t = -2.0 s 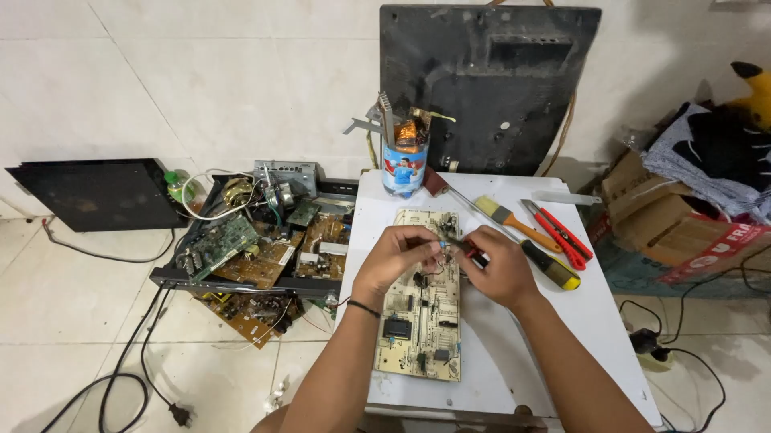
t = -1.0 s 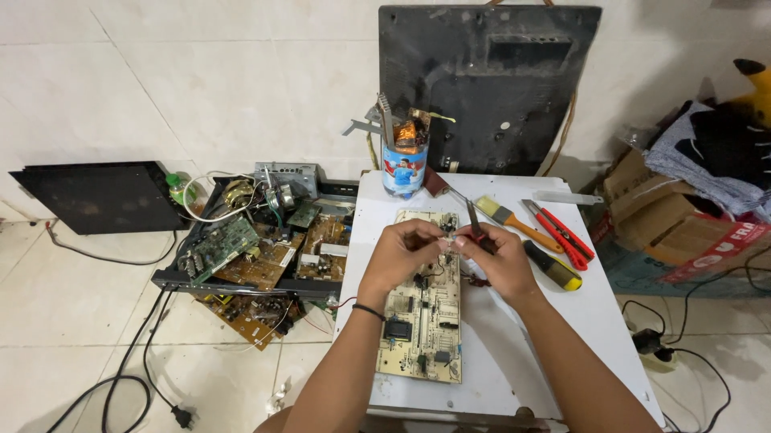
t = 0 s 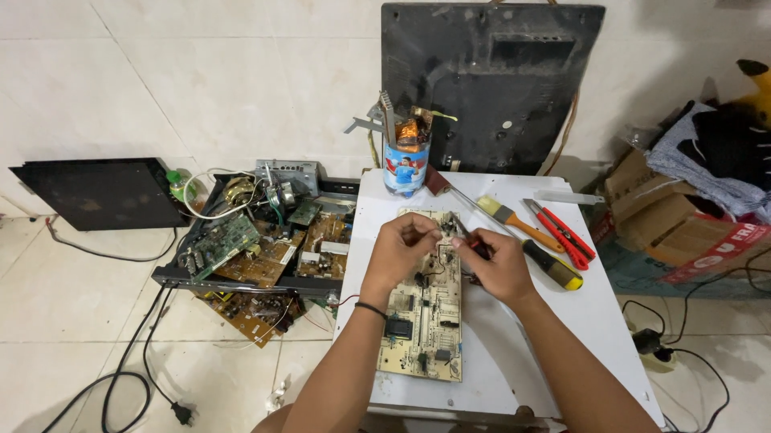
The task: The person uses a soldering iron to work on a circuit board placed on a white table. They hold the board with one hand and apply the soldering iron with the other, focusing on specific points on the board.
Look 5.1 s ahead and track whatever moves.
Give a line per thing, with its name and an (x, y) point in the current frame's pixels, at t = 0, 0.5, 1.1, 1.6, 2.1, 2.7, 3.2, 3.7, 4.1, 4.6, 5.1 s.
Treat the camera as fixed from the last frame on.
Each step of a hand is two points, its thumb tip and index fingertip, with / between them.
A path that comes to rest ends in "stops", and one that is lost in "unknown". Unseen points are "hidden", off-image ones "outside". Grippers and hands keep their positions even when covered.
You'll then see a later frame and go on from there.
left hand: (438, 239)/(439, 231) (436, 231)/(438, 225) (436, 233)/(437, 225) (433, 231)/(430, 212) (433, 235)/(430, 216) (437, 230)/(433, 220) (438, 226)/(441, 226) (437, 228)/(444, 235) (438, 233)/(436, 237) (440, 230)/(431, 228) (439, 227)/(430, 226)
right hand: (456, 246)/(461, 252) (458, 242)/(467, 249) (461, 246)/(471, 255) (460, 245)/(475, 262) (461, 257)/(479, 272) (476, 252)/(488, 260) (477, 249)/(488, 245) stops

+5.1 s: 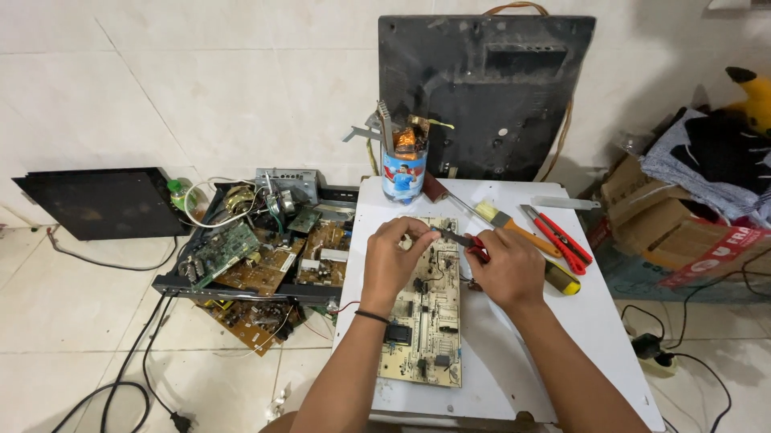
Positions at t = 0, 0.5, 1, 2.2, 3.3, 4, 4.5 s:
red-handled pliers: (473, 245) (472, 248) (472, 243) (473, 238) (461, 260) (454, 267) (456, 267)
small blue electronic component: (435, 230) (437, 229) (433, 226) (416, 219) (420, 226) (425, 230) (426, 233)
left hand: (437, 234)/(428, 232) (439, 231)/(432, 231) (437, 228)/(430, 225) (418, 221)/(411, 214) (424, 227)/(419, 217) (431, 229)/(426, 220) (430, 234)/(426, 226)
right hand: (474, 252)/(483, 248) (467, 253)/(475, 253) (472, 245)/(479, 241) (468, 242)/(474, 234) (444, 265)/(449, 288) (439, 272)/(445, 300) (442, 269)/(451, 298)

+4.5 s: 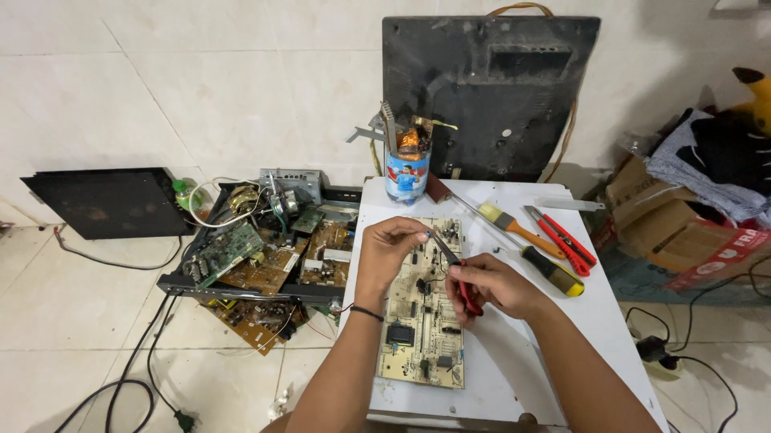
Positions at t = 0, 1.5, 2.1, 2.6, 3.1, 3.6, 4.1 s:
red-handled pliers: (458, 267) (476, 246) (476, 245) (470, 252) (468, 262) (473, 250) (476, 245)
left hand: (431, 234)/(428, 226) (434, 234)/(441, 237) (439, 233)/(441, 233) (430, 231)/(433, 228) (434, 235)/(439, 227) (431, 233)/(432, 224) (429, 231)/(427, 224)
right hand: (443, 269)/(452, 298) (476, 250)/(493, 256) (475, 254)/(485, 258) (470, 257)/(483, 268) (459, 268)/(484, 289) (466, 256)/(475, 262) (471, 251)/(478, 255)

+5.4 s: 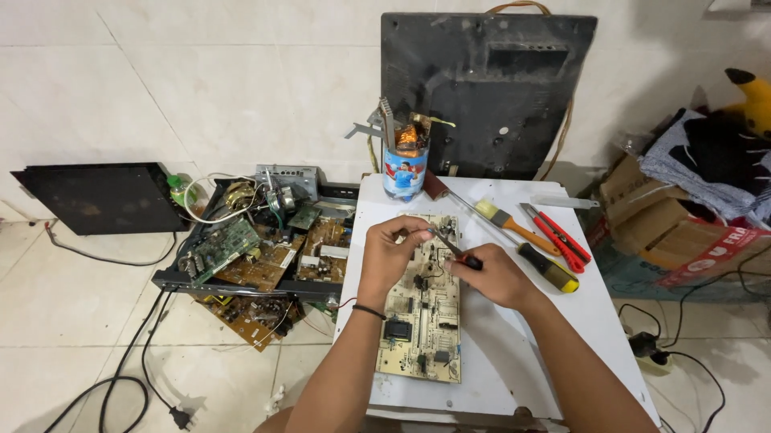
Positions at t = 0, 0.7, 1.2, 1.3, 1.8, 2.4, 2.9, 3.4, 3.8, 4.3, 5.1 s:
red-handled pliers: (464, 257) (463, 263) (463, 263) (462, 261) (462, 254) (468, 246) (470, 249) (464, 252) (466, 264) (470, 268) (474, 244)
small blue electronic component: (431, 230) (433, 239) (433, 234) (431, 230) (432, 227) (433, 226) (434, 227) (429, 227) (432, 238) (437, 244) (435, 230)
left hand: (435, 231)/(432, 225) (436, 239)/(437, 235) (435, 235)/(437, 229) (434, 232)/(437, 228) (432, 225)/(442, 222) (428, 226)/(433, 220) (429, 229)/(434, 224) (430, 229)/(428, 223) (433, 238)/(433, 232) (439, 244)/(441, 240) (433, 230)/(435, 228)
right hand: (450, 267)/(473, 283) (449, 286)/(477, 293) (451, 285)/(473, 294) (445, 278)/(467, 290) (446, 263)/(465, 283) (461, 248)/(482, 266) (463, 246)/(482, 267) (457, 253)/(476, 274) (452, 280)/(473, 293) (465, 297)/(485, 303) (473, 247)/(483, 255)

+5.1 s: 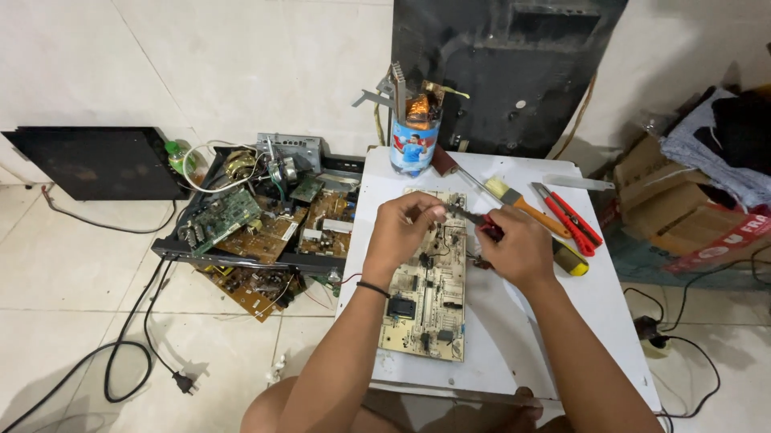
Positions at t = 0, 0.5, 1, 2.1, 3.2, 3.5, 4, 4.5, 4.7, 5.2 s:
small blue electronic component: (445, 208) (443, 206) (446, 210) (446, 203) (450, 216) (450, 218) (455, 216) (460, 207) (455, 211) (450, 216)
left hand: (443, 208)/(444, 206) (439, 203)/(446, 203) (441, 207)/(449, 209) (442, 208)/(450, 200) (449, 211)/(456, 212) (450, 211)/(458, 214) (450, 211)/(459, 224) (456, 211)/(458, 209) (452, 210)/(455, 207) (447, 210)/(455, 214)
right hand: (482, 227)/(492, 236) (477, 228)/(485, 235) (478, 232)/(485, 236) (471, 229)/(482, 239) (467, 230)/(485, 257) (462, 238)/(480, 262) (465, 232)/(479, 242) (471, 225)/(484, 248) (469, 226)/(484, 251) (463, 226)/(481, 253)

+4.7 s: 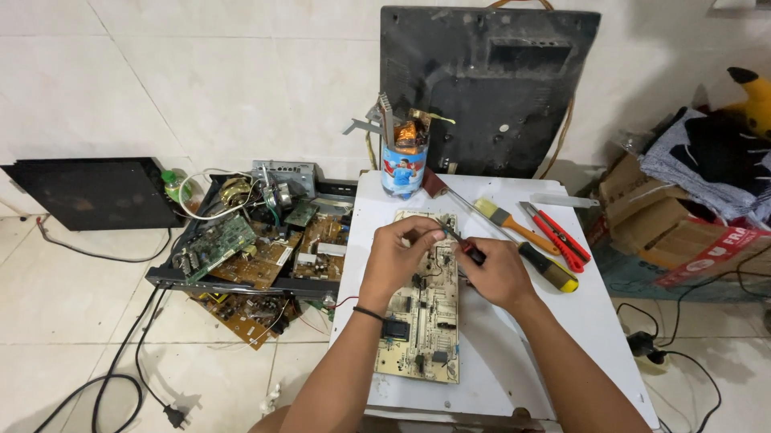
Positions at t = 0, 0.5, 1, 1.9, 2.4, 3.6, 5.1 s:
left hand: (440, 231)/(442, 229) (436, 232)/(443, 235) (438, 230)/(442, 231) (441, 233)/(445, 234) (429, 226)/(441, 238) (446, 242)/(451, 244) (445, 238)/(450, 239)
right hand: (458, 247)/(473, 271) (452, 247)/(470, 272) (456, 247)/(473, 273) (459, 246)/(476, 269) (460, 248)/(477, 271) (451, 246)/(453, 236) (450, 243)/(452, 238)

